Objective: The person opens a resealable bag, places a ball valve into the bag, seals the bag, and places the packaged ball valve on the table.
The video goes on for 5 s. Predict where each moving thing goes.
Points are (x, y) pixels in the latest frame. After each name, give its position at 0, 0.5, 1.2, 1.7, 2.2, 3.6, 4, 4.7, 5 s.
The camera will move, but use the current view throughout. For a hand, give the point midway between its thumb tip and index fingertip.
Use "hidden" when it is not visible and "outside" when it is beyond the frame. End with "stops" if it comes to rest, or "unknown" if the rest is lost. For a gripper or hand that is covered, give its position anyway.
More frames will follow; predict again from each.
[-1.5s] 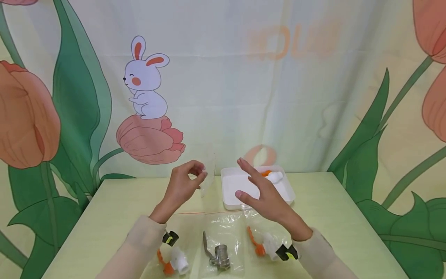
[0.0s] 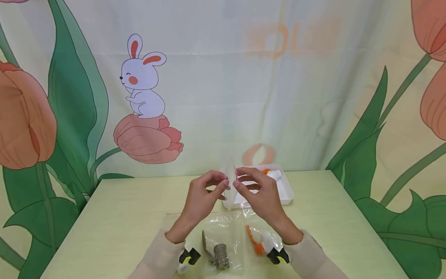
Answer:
clear resealable bag with red strip: (228, 186) (228, 183) (235, 179) (236, 180) (234, 183) (224, 187) stops
left hand: (223, 177) (222, 177) (216, 174) (213, 175) (215, 178) (212, 181) stops
right hand: (229, 173) (234, 174) (247, 171) (250, 173) (245, 176) (248, 172) (248, 171) (246, 171) (243, 171)

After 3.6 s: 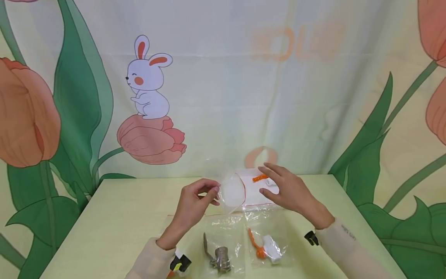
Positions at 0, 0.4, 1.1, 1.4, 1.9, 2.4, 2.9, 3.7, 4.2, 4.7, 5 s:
clear resealable bag with red strip: (227, 189) (227, 189) (227, 190) (226, 191) (228, 192) (228, 193) (227, 193) (225, 196) stops
white ball valve with orange handle: (268, 180) (268, 180) (268, 180) (268, 180) (268, 180) (268, 180) (268, 180) (264, 175) (262, 172) (267, 176) (266, 179)
right hand: (252, 175) (251, 174) (249, 173) (246, 174) (245, 174) (246, 176) (244, 179) (251, 181) (252, 175) (255, 167) (253, 166)

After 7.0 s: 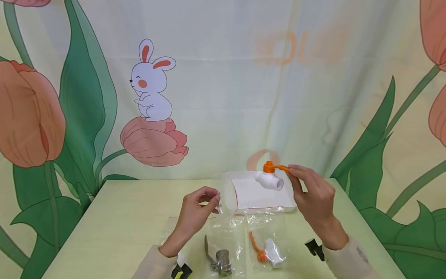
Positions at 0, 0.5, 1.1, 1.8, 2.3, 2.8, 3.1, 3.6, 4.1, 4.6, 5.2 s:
clear resealable bag with red strip: (224, 198) (225, 198) (227, 199) (227, 201) (228, 202) (230, 205) (230, 206) (230, 210) (231, 211) (233, 207) (229, 201)
white ball valve with orange handle: (269, 177) (257, 187) (243, 199) (238, 205) (233, 205) (234, 209) (233, 211) (229, 221) (229, 225) (227, 223) (225, 216)
left hand: (216, 190) (218, 190) (220, 191) (222, 192) (224, 192) (227, 194) (227, 194) (225, 192) (223, 189) (220, 185) (214, 180)
right hand: (276, 169) (269, 179) (255, 189) (243, 191) (234, 189) (231, 191) (230, 192) (228, 193) (233, 189) (240, 185) (236, 188)

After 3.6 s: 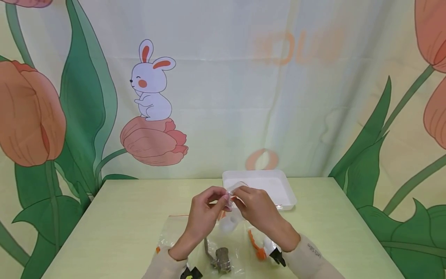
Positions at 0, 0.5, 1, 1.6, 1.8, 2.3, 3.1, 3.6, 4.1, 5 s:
clear resealable bag with red strip: (229, 208) (231, 209) (232, 205) (229, 199) (227, 198) (227, 198) (231, 202) (236, 206) (242, 212) (244, 219)
white ball valve with orange handle: (229, 219) (228, 223) (227, 221) (224, 214) (223, 212) (222, 214) (228, 218) (238, 223) (246, 221) (246, 231)
left hand: (224, 190) (223, 188) (220, 184) (214, 179) (213, 178) (212, 178) (216, 183) (216, 186) (223, 184) (236, 190)
right hand: (227, 192) (232, 188) (239, 183) (236, 186) (238, 184) (235, 188) (236, 187) (239, 184) (246, 183) (241, 189)

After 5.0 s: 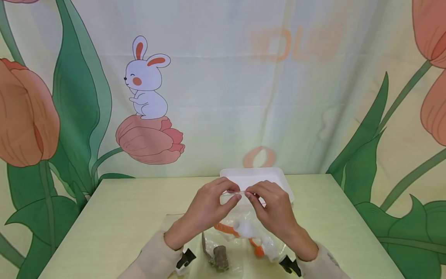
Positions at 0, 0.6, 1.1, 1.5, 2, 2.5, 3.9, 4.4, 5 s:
left hand: (233, 189) (229, 191) (228, 192) (227, 193) (225, 192) (224, 193) (218, 195) (217, 196) (213, 199)

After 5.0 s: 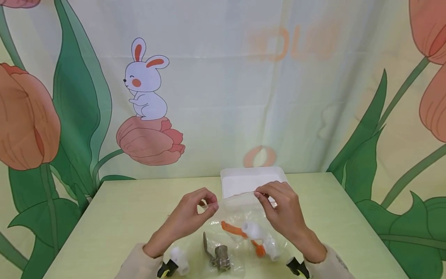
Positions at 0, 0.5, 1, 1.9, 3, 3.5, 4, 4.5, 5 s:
clear resealable bag with red strip: (243, 219) (244, 218) (243, 218) (246, 219) (280, 221) (297, 224) (313, 230) (324, 236) (319, 236)
white ball valve with orange handle: (249, 230) (250, 228) (249, 228) (253, 228) (278, 232) (292, 236) (306, 240) (317, 248) (315, 250)
left hand: (213, 198) (211, 198) (207, 200) (213, 198) (247, 200) (266, 206) (280, 211) (289, 218) (285, 208)
right hand: (246, 188) (248, 186) (248, 188) (258, 188) (293, 190) (308, 194) (323, 199) (331, 204) (324, 200)

